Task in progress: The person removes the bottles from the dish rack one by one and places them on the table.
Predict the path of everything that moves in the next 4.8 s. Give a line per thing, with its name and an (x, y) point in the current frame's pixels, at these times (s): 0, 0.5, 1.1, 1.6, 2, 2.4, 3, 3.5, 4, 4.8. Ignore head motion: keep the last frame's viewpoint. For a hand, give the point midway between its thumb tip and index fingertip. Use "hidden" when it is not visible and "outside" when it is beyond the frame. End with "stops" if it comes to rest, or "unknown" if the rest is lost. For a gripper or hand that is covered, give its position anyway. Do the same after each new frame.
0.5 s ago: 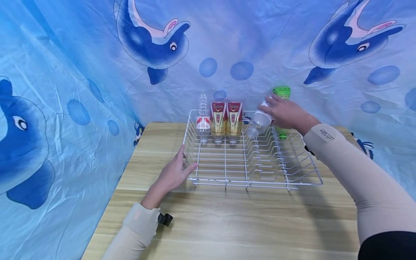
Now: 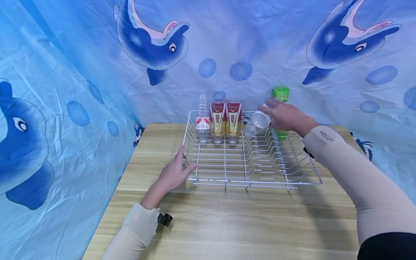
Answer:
clear plastic bottle with white label: (261, 118) (261, 118) (261, 116) (263, 114) (263, 112) (263, 110) (262, 112) (261, 112) (262, 114) (259, 116)

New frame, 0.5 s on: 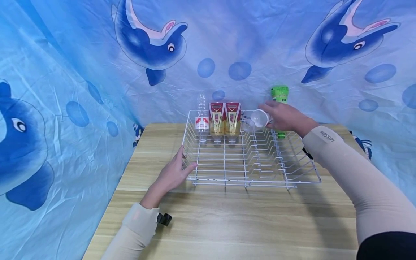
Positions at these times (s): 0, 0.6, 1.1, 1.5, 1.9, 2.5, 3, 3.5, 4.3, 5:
clear plastic bottle with white label: (260, 118) (260, 116) (262, 114) (262, 111) (262, 110) (261, 111) (260, 112) (261, 113) (258, 115) (258, 119)

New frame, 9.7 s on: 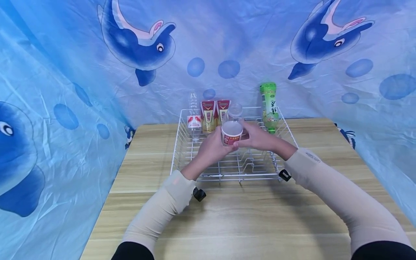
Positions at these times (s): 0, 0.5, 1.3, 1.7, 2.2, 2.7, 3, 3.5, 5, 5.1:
clear plastic bottle with white label: (232, 131) (228, 131) (221, 129) (217, 128) (212, 126) (205, 126) (202, 126) (197, 125) (171, 125) (169, 125)
left hand: (228, 137) (224, 138) (218, 136) (214, 135) (209, 134) (202, 132) (197, 129) (194, 132) (168, 130) (167, 130)
right hand: (228, 134) (244, 133) (263, 145) (272, 147) (286, 150) (286, 152) (287, 152) stops

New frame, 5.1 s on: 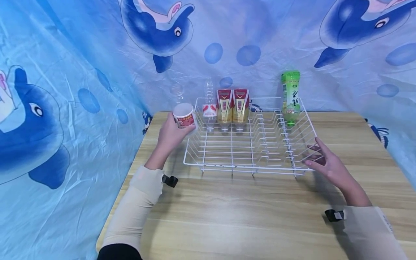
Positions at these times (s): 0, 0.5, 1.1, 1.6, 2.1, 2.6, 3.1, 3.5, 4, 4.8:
clear plastic bottle with white label: (184, 113) (172, 115) (168, 118) (171, 120) (175, 122) (177, 126) (178, 128) (178, 129) stops
left hand: (181, 119) (171, 120) (166, 121) (168, 125) (171, 127) (174, 130) (175, 132) (174, 133) (175, 135) (176, 136)

